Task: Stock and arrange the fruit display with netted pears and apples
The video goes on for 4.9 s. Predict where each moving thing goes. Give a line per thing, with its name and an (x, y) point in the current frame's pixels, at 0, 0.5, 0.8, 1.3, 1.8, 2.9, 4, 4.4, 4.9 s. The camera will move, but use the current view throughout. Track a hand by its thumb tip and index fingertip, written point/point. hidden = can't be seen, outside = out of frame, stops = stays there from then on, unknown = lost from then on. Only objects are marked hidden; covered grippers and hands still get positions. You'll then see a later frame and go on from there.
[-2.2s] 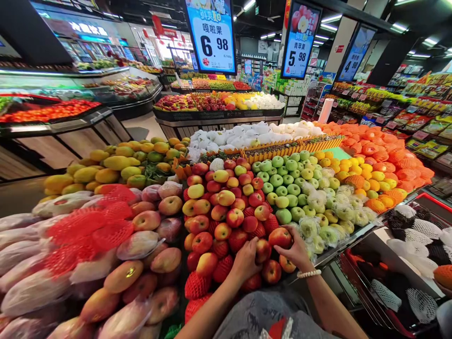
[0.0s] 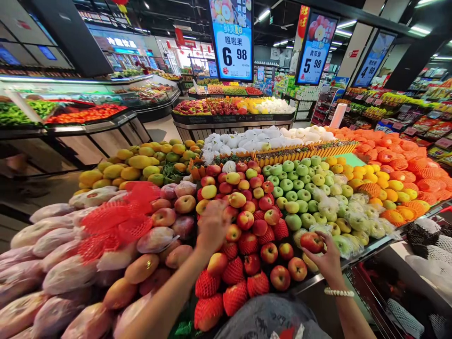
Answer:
large red apple: (312, 242) (314, 247) (310, 243) (317, 244) (325, 250) (289, 253) hidden hidden hidden
red apple: (286, 251) (286, 253) (285, 239) (277, 228) (289, 250) hidden hidden hidden hidden
red-yellow apple: (207, 283) (207, 283) (207, 283) (207, 283) (207, 283) (207, 283) (205, 291) (216, 316) (192, 284)
red foam net: hidden hidden hidden hidden hidden (206, 284) (205, 291) (216, 316) (193, 283)
left hand: (229, 217)/(228, 206) (291, 265)/(293, 248) (292, 242)/(289, 235) (270, 217)/(285, 224) (291, 262)/(294, 250) (260, 290)/(268, 282) (212, 296)/(198, 294) (225, 322)/(204, 322) (188, 297)/(180, 289)
right hand: (304, 246)/(315, 233) (307, 252)/(318, 237) (303, 249)/(316, 236) (310, 248)/(326, 236) (318, 250)/(333, 241) (282, 261)/(290, 239) (254, 270)/(252, 254) (246, 273)/(248, 255) (256, 275)/(252, 256)

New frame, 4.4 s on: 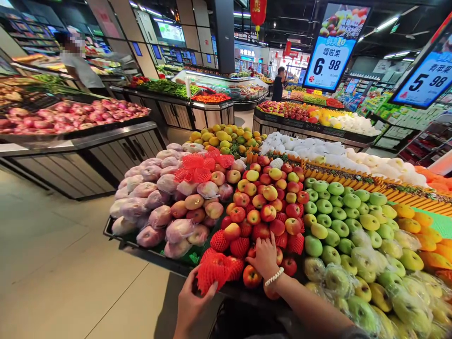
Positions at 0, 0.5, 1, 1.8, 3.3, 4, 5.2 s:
red-yellow apple: (212, 271) (210, 235) (230, 255) (260, 263) (261, 258) (266, 262) (262, 259)
red foam net: (212, 271) (211, 235) (232, 255) (252, 282) (215, 176) hidden hidden
left hand: (215, 278)/(204, 266) (205, 239)/(203, 231) unknown
right hand: (246, 258)/(255, 245) (253, 267)/(258, 249) (221, 273)/(239, 249) (295, 277)/(298, 272) (252, 260)/(259, 240) (261, 269)/(268, 247) (278, 285)/(285, 258)

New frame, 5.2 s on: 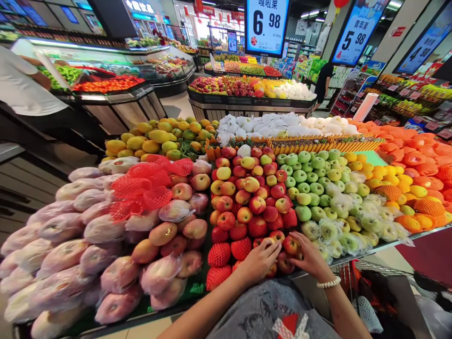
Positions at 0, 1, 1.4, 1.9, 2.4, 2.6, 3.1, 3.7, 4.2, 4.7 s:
red apple with yellow top: (219, 254) (219, 255) (218, 256) (216, 255) (226, 238) (226, 242) (217, 255) stops
red foam net: (219, 254) (219, 255) (217, 258) (214, 259) (201, 261) (132, 199) hidden hidden hidden hidden
red foam net: hidden hidden hidden hidden (214, 281) (214, 281) (214, 281) (214, 281) (217, 284) (219, 290)
left hand: (273, 260)/(283, 247) (219, 260)/(218, 245) (210, 263)/(216, 265) (205, 282)/(216, 277) (181, 262)/(189, 263) (124, 212)/(124, 210) (172, 220)/(174, 213) (216, 293)/(217, 269) (213, 283)/(215, 286) (219, 278)/(212, 271)
right hand: (290, 259)/(288, 234) (232, 258)/(228, 246) (221, 262)/(220, 257) (208, 261)/(222, 248) (215, 250)/(228, 230) (219, 257)/(225, 232) (220, 254)/(209, 250) (231, 251)/(219, 243) (219, 298)/(221, 272) (230, 289)/(230, 294)

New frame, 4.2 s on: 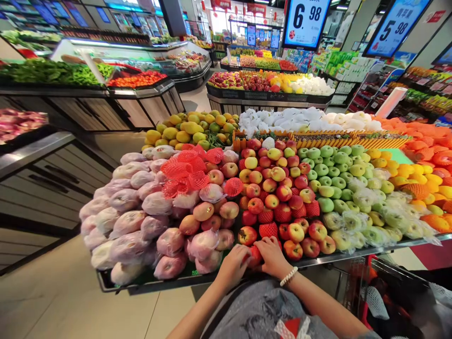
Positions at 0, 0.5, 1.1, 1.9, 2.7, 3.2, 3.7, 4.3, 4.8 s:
red foam net: (254, 256) (255, 262) (262, 262) (315, 265) hidden hidden hidden (323, 251) (275, 234)
red foam net: (272, 249) (272, 249) (272, 249) (272, 249) (272, 252) (271, 250) (278, 254) (312, 221) (284, 217)
left hand: (248, 256)/(250, 259) (252, 253)/(243, 248) (258, 247)/(248, 256) (255, 263)/(250, 246) (273, 251)/(271, 237) (273, 253)/(268, 235) (276, 258)/(269, 237) (273, 262)/(284, 249) (269, 235)/(280, 225)
right hand: (252, 270)/(252, 249) (261, 264)/(261, 268) (268, 268)/(268, 273) (288, 247)/(294, 250) (283, 261)/(269, 251) (272, 257)/(280, 254) (288, 259)/(288, 263) (320, 226)/(322, 225) (276, 228)/(268, 223)

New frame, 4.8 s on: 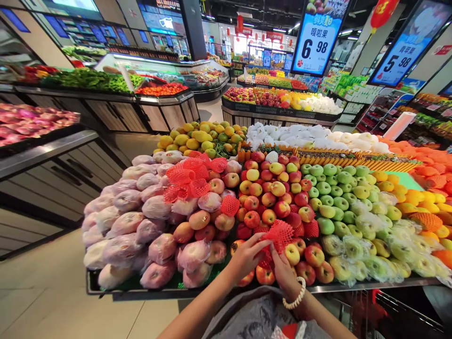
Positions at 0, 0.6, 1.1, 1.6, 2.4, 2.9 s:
red foam net: (267, 254) (184, 153) hidden hidden hidden hidden
red foam net: (279, 235) (185, 152) hidden hidden hidden hidden
left hand: (261, 253)/(274, 244) (187, 161)/(182, 155) (253, 213)/(253, 208) (255, 241)/(269, 233) (264, 243)/(274, 233) (269, 251)/(279, 249)
right hand: (269, 248)/(262, 241) (288, 224)/(290, 208) (287, 236)/(290, 221) (282, 244)/(286, 229) (279, 225)/(286, 206) (291, 220)/(292, 204)

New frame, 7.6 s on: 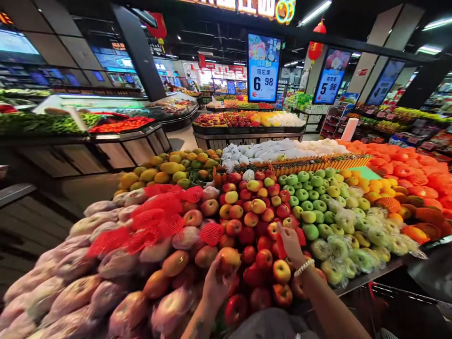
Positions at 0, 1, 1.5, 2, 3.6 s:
red apple with yellow top: (228, 261) (225, 283) (225, 283) (225, 283) hidden
dark red apple: (253, 276) (222, 256) (248, 256) hidden hidden
apple in red foam net: (255, 276) (255, 276) (263, 261) (263, 262) (216, 279)
left hand: (223, 257)/(226, 258) (224, 261)/(219, 243) (240, 276)/(250, 252) (249, 285)/(258, 269) (221, 283)/(217, 266)
right hand: (273, 224)/(274, 239) (252, 260)/(239, 247) (256, 245)/(257, 246) (264, 276)/(264, 256) (261, 277)/(252, 257)

